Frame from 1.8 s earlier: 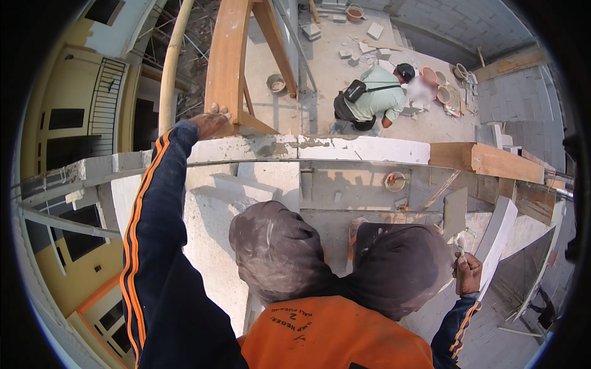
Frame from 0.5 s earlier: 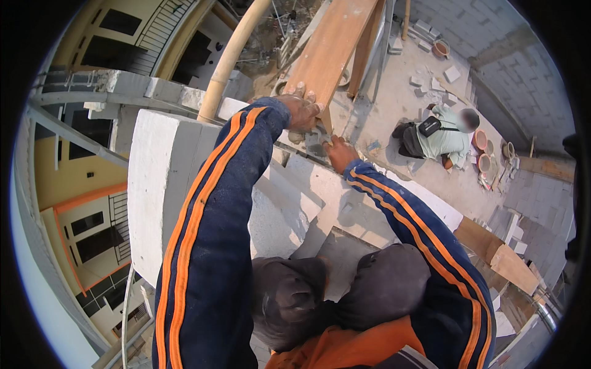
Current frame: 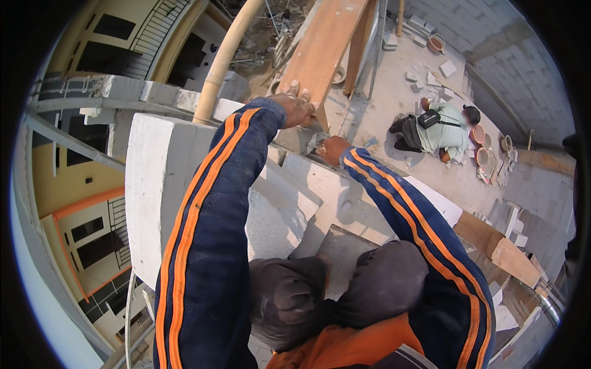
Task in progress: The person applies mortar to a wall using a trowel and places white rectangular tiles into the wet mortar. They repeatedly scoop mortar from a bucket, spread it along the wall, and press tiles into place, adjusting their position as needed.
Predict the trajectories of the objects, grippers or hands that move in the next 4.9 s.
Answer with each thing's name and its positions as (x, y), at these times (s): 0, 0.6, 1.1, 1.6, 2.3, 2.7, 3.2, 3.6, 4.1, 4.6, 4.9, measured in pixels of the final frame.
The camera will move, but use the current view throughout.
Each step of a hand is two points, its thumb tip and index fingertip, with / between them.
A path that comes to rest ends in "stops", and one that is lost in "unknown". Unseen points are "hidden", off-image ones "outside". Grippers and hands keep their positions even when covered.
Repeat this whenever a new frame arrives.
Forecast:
square-bladed trowel with wooden handle: (316, 145) (337, 154) (380, 166) (412, 173) (445, 342) (407, 315) (395, 326) (427, 309) (490, 261) (234, 103) (224, 99)
left hand: (318, 108)/(306, 97) (318, 105)/(303, 96) (313, 104)/(302, 96) (314, 104)/(300, 97) (272, 95)/(277, 80) (269, 95)/(273, 77) (182, 100)/(176, 81) (145, 158)/(134, 148) (153, 164)/(137, 155) (156, 168)/(139, 157) (156, 171)/(138, 159)
right hand: (321, 155)/(325, 149) (354, 165)/(354, 160) (398, 179)/(397, 174) (425, 193)/(426, 187) (442, 366)/(437, 367) (403, 330)/(403, 329) (402, 330)/(398, 330) (418, 353)/(414, 349) (481, 308)/(478, 296) (266, 130)/(266, 123) (244, 120)/(243, 112)

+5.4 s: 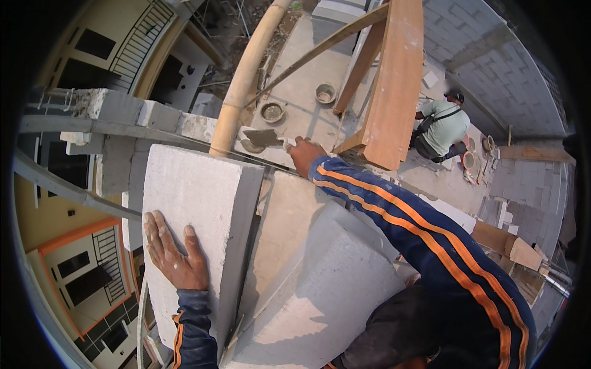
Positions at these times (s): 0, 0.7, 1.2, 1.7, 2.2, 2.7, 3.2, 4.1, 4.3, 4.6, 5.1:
square-bladed trowel with wooden handle: (269, 139) (291, 155) (330, 171) (410, 194) (497, 320) (452, 330) (434, 333) (541, 257) (535, 159) (290, 76) (197, 108)
right hand: (298, 159)/(295, 154) (311, 166)/(311, 164) (355, 187)/(352, 180) (435, 213)/(433, 202) (489, 341)/(485, 343) (442, 326)/(439, 327) (439, 338)/(433, 338) (531, 297)/(527, 285) (548, 221)/(534, 198) (381, 94)/(356, 91) (220, 122)/(217, 114)

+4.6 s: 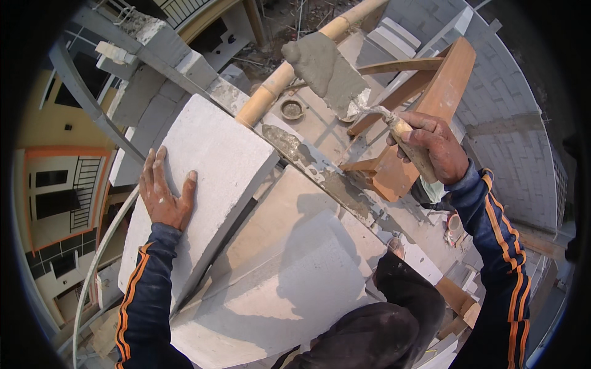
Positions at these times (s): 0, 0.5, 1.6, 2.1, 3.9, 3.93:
square-bladed trowel with wooden handle: (344, 90) (238, 79) (237, 95) (252, 103) (298, 61) (319, 68)
left hand: (189, 176)/(163, 149) (201, 186)/(169, 156) (216, 196)/(179, 160) (219, 196)/(182, 161) (192, 183)/(163, 155) (191, 182)/(163, 154)
right hand: (409, 136)/(390, 125) (254, 100)/(253, 91) (259, 100)/(260, 100) (272, 99)/(274, 97) (339, 108)/(334, 93) (372, 121)/(365, 103)

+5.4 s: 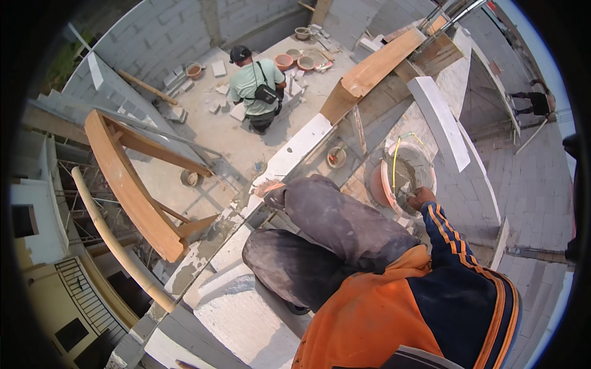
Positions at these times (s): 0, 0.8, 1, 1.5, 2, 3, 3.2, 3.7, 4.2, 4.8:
square-bladed trowel with wooden handle: (407, 189) (421, 193) (430, 176) (232, 165) (137, 306) (150, 314) (154, 315) (149, 309) (154, 314) (151, 305)
left hand: (178, 354)/(169, 363) (176, 358)/(168, 366) (182, 358)/(172, 366) (185, 356)/(174, 366) (192, 357)/(177, 368) stops
right hand: (411, 199)/(416, 197) (432, 215)/(430, 221) (446, 200)/(443, 205) (277, 175)/(282, 165) (142, 289)/(146, 284) (157, 308)/(155, 305) (157, 308)/(155, 305) (154, 304)/(153, 300) (160, 309)/(158, 306) (154, 301)/(156, 294)

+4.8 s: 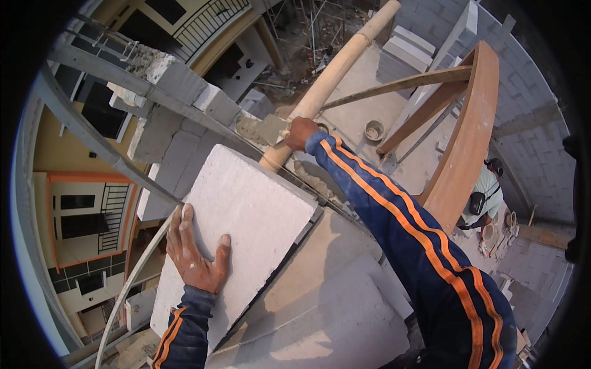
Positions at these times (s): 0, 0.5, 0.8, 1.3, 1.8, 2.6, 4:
square-bladed trowel with wooden handle: (275, 130) (327, 172) (323, 178) (360, 171) (358, 183) (355, 167) outside
left hand: (222, 241)/(189, 207) (222, 235)/(188, 205) (219, 232)/(186, 204) (220, 232)/(187, 204) (220, 229)/(188, 203) (220, 230)/(189, 203) (225, 189)/(198, 168)
right hand: (286, 137)/(296, 138) (343, 187)/(350, 184) (341, 194)/(344, 189) (360, 190)/(367, 190) (375, 222)/(378, 202) (368, 205)/(370, 189) outside

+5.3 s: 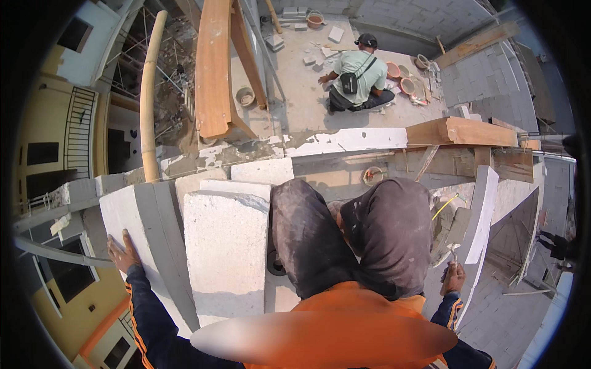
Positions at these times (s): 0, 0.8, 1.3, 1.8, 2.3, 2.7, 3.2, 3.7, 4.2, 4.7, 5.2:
square-bladed trowel with wooden handle: (455, 238) (249, 157) (196, 151) (213, 155) (215, 154) (228, 154) (171, 157) (165, 157) (343, 114) (439, 243) (423, 248)
right hand: (453, 260)/(448, 266) (285, 157)/(287, 159) (223, 158)/(220, 154) (244, 156)/(233, 151) (233, 157)/(236, 152) (250, 156)/(248, 150) (192, 164)/(191, 158) (189, 166)/(185, 157) (377, 158)/(383, 149) (439, 264)/(440, 265) (426, 250)/(423, 256)

